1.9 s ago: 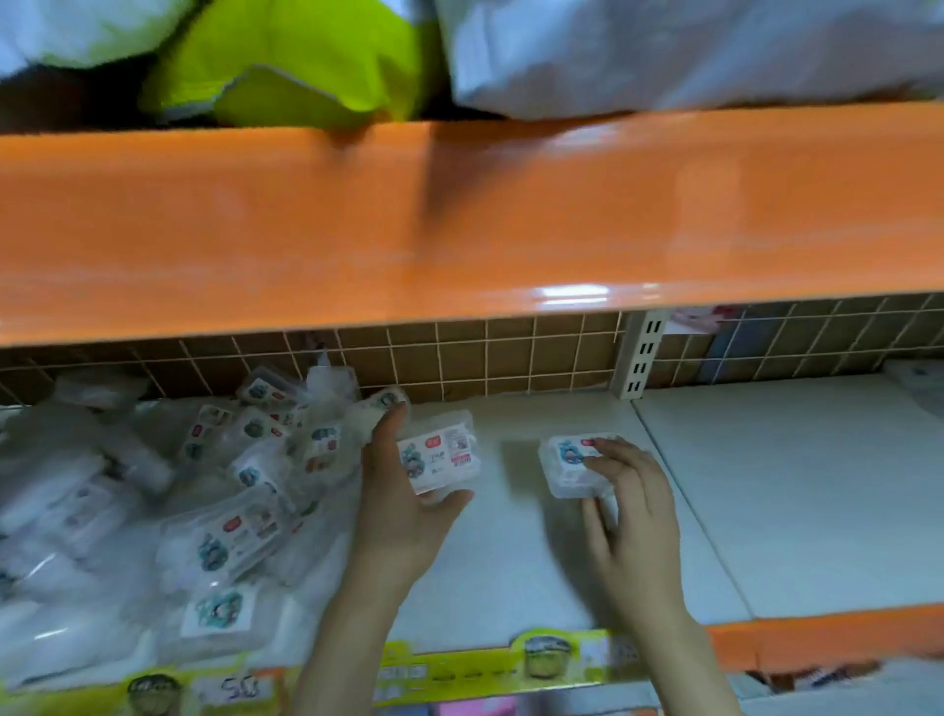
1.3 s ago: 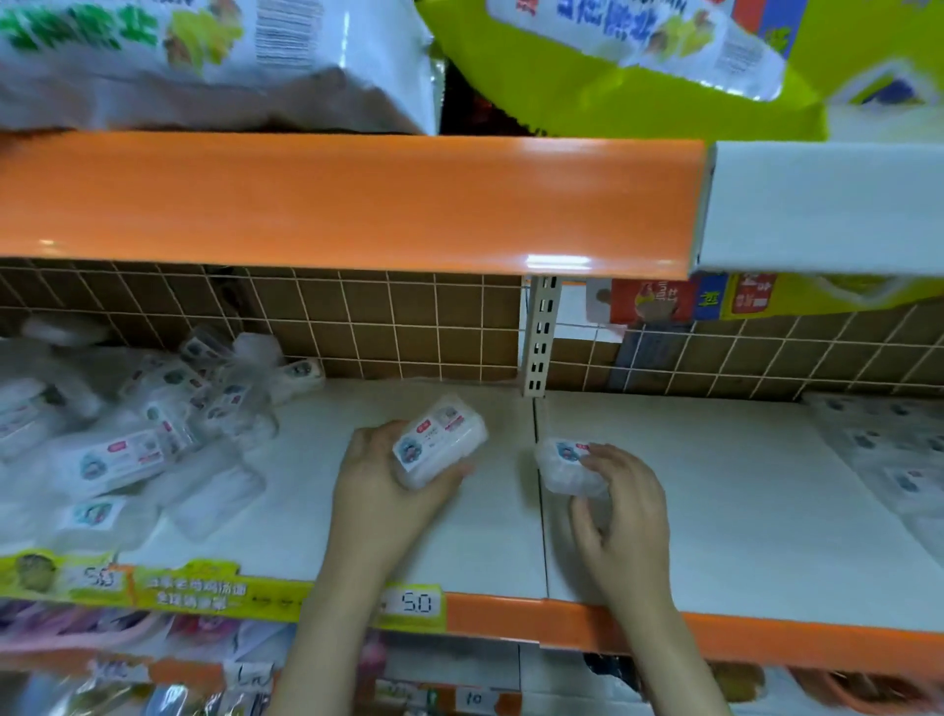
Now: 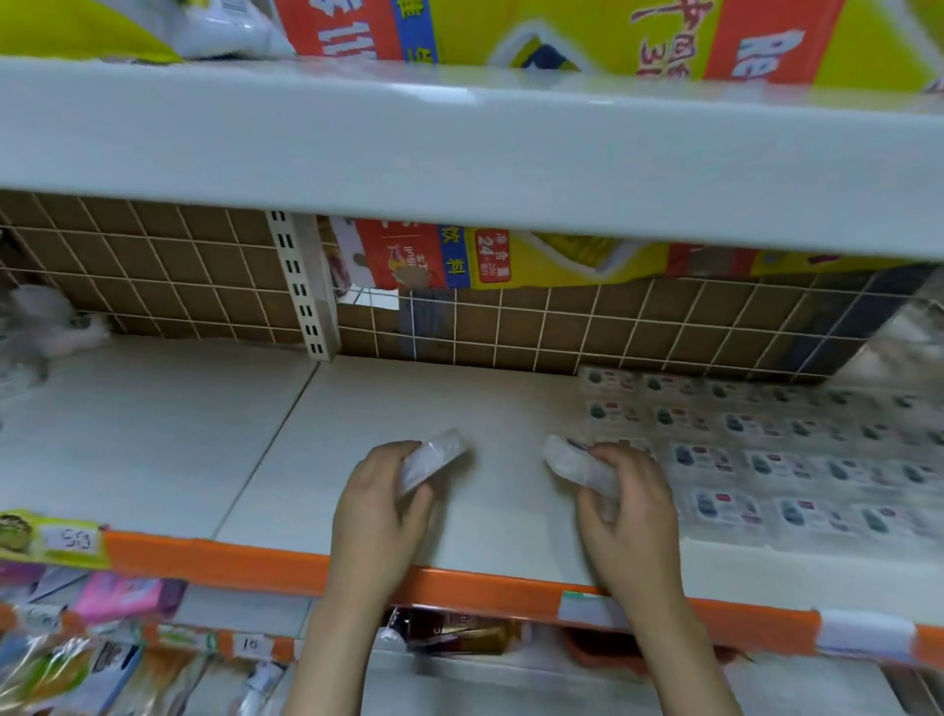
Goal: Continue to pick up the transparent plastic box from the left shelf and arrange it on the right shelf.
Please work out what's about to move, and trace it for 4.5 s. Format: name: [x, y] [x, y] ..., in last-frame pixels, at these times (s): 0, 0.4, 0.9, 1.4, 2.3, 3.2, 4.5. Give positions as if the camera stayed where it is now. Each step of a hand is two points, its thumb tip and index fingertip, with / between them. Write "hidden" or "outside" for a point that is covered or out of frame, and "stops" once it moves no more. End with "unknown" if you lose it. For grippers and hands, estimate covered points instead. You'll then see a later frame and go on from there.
transparent plastic box with label: [432, 459] [438, 449] [537, 474] [790, 513] [908, 547] outside outside
transparent plastic box with label: [580, 465] [596, 462] [745, 487] outside outside outside outside
left hand: [423, 486]/[421, 454] [427, 478]/[426, 446] [527, 499]/[518, 468] [778, 530]/[730, 496] [881, 562]/[846, 522] outside [803, 556]/[750, 511]
right hand: [588, 487]/[584, 452] [607, 483]/[600, 449] [742, 505]/[735, 469] outside outside outside [930, 538]/[899, 509]

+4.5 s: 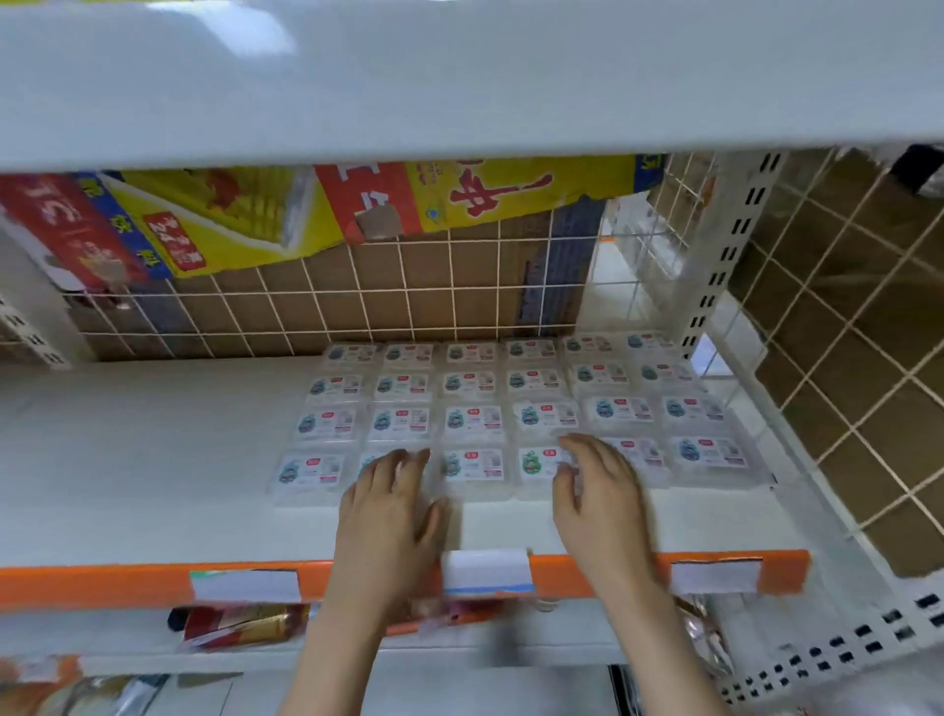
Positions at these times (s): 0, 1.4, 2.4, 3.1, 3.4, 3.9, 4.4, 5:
left hand: [433, 503]/[419, 466] [28, 483]/[53, 486] outside outside outside outside outside outside
right hand: [563, 469]/[554, 445] [208, 441]/[228, 428] outside/[4, 456] outside outside outside outside outside

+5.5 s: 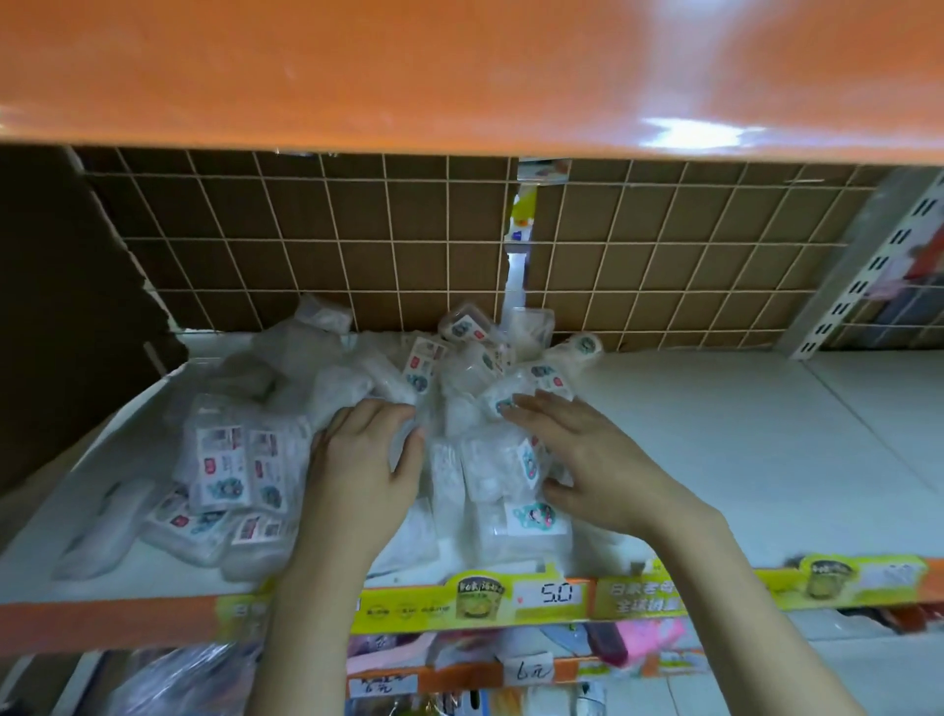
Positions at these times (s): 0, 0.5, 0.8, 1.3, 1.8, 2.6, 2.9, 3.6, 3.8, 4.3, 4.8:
transparent plastic box with label: [506, 461] [627, 431] [653, 448] [651, 442] [730, 450] [764, 452] [767, 438] outside outside outside outside
transparent plastic box with label: hidden hidden hidden [512, 421] [644, 410] [675, 439] [650, 420] outside outside outside outside
left hand: [415, 428]/[411, 422] [491, 420]/[454, 390] [548, 457]/[494, 404] [505, 434]/[495, 384] [674, 418]/[632, 383] [715, 446]/[654, 391] [691, 445]/[612, 380] outside outside outside outside
right hand: [540, 481]/[503, 401] [628, 468]/[637, 396] [647, 480]/[659, 413] [653, 476]/[655, 403] [740, 488]/[731, 414] [775, 481]/[765, 416] [777, 465]/[769, 400] outside outside outside outside

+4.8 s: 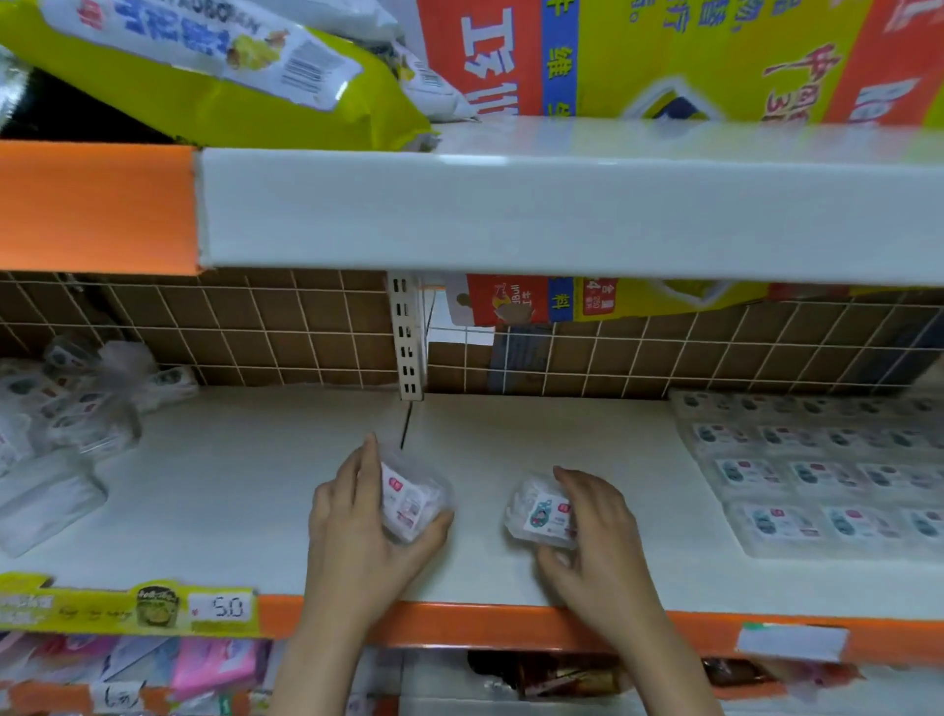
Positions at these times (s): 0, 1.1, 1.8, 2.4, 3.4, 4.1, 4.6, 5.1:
transparent plastic box with label: [543, 512] [770, 540] [887, 579] [896, 583] [896, 583] [896, 583] [896, 583] hidden
transparent plastic box with label: [409, 499] [615, 542] [755, 565] [797, 587] [840, 581] [819, 578] [819, 578] hidden
left hand: [450, 513]/[378, 430] [669, 573]/[590, 503] [830, 607]/[713, 516] [876, 622]/[757, 544] [900, 585]/[806, 518] [485, 544]/[454, 527] [353, 536]/[343, 530] [356, 517]/[346, 485]
right hand: [549, 544]/[553, 470] [795, 575]/[790, 501] outside/[876, 536] outside/[932, 508] [917, 542]/[910, 505] [640, 528]/[628, 501] [528, 527]/[524, 499] [509, 517]/[507, 489]

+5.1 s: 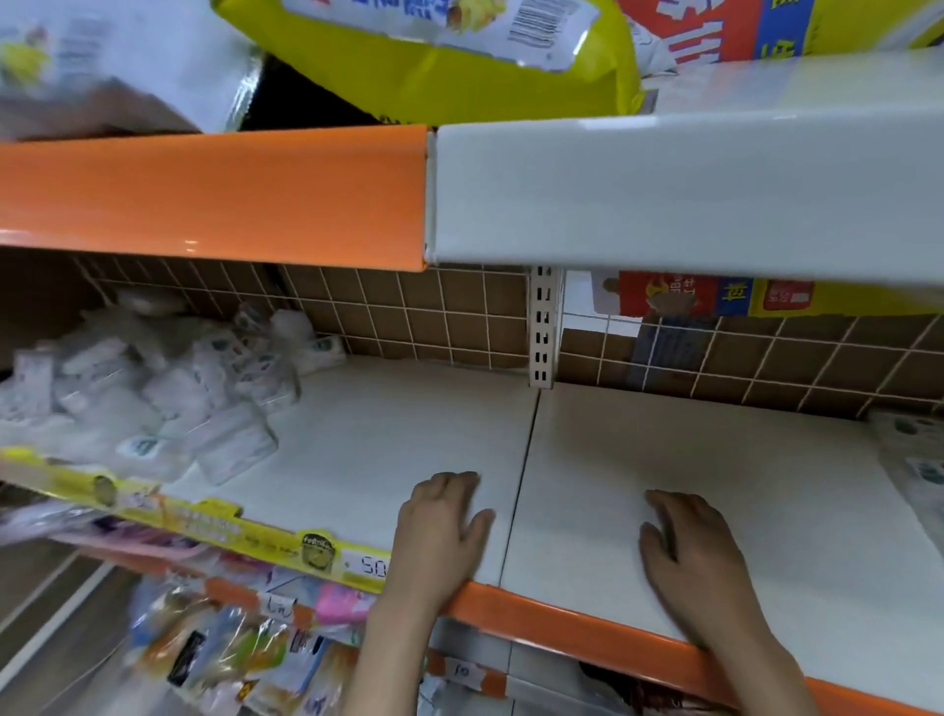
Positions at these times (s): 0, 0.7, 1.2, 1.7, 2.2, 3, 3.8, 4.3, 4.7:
transparent plastic box with label: [261, 375] [261, 375] [261, 375] [261, 375] [261, 375] [266, 359] [293, 407] [309, 418] [421, 455]
transparent plastic box with label: hidden [205, 381] [205, 381] [205, 381] [205, 381] [205, 381] [213, 372] [181, 356] [300, 409]
left hand: [488, 506]/[477, 470] [262, 431]/[273, 423] [287, 427]/[295, 426] [235, 388]/[247, 384] [143, 362]/[164, 361] [122, 374]/[150, 367] [222, 378]/[231, 355] [186, 348]/[204, 329] [311, 450]/[312, 384]
right hand: [649, 533]/[648, 501] [384, 465]/[400, 448] [395, 460]/[411, 438] [349, 434]/[371, 412] [264, 397]/[286, 377] [247, 390]/[272, 328] [264, 426]/[309, 373] [269, 437]/[338, 385] [383, 484]/[445, 429]

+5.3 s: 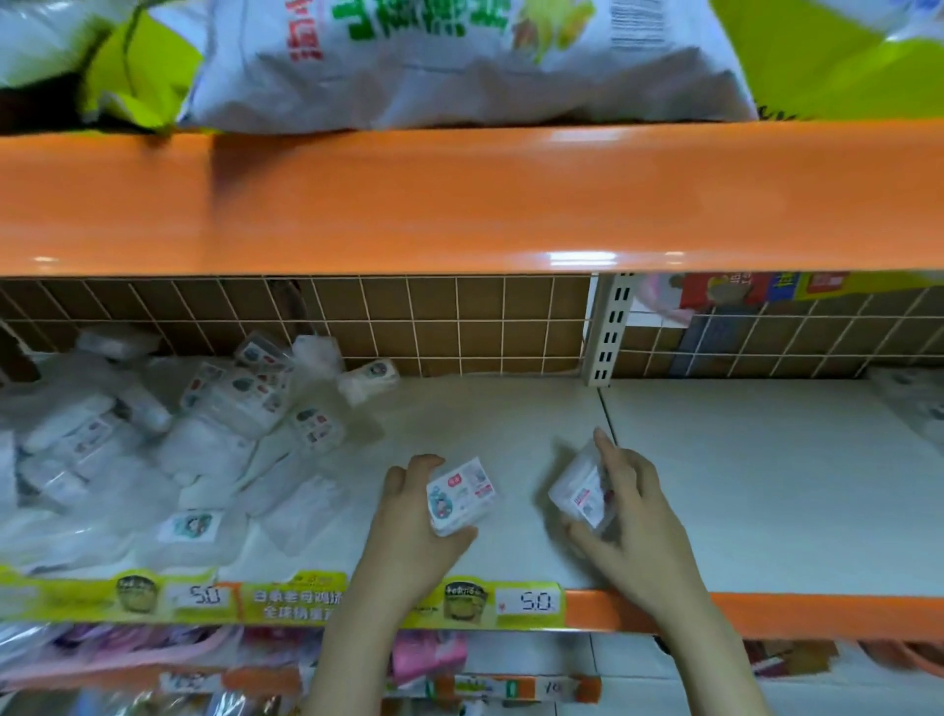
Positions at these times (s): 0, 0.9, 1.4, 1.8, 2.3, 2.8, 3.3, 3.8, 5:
transparent plastic box with label: [584, 489] [725, 497] [867, 504] [865, 488] [934, 455] outside outside outside outside
transparent plastic box with label: [460, 495] [576, 489] [727, 499] [737, 482] [797, 443] outside outside outside outside
left hand: [467, 524]/[444, 452] [603, 515]/[553, 459] [721, 523]/[677, 458] [730, 521]/[694, 444] [800, 478]/[755, 411] outside outside outside outside
right hand: [567, 518]/[589, 429] [708, 527]/[744, 438] [873, 540]/[872, 449] [874, 534]/[879, 444] outside outside outside outside outside

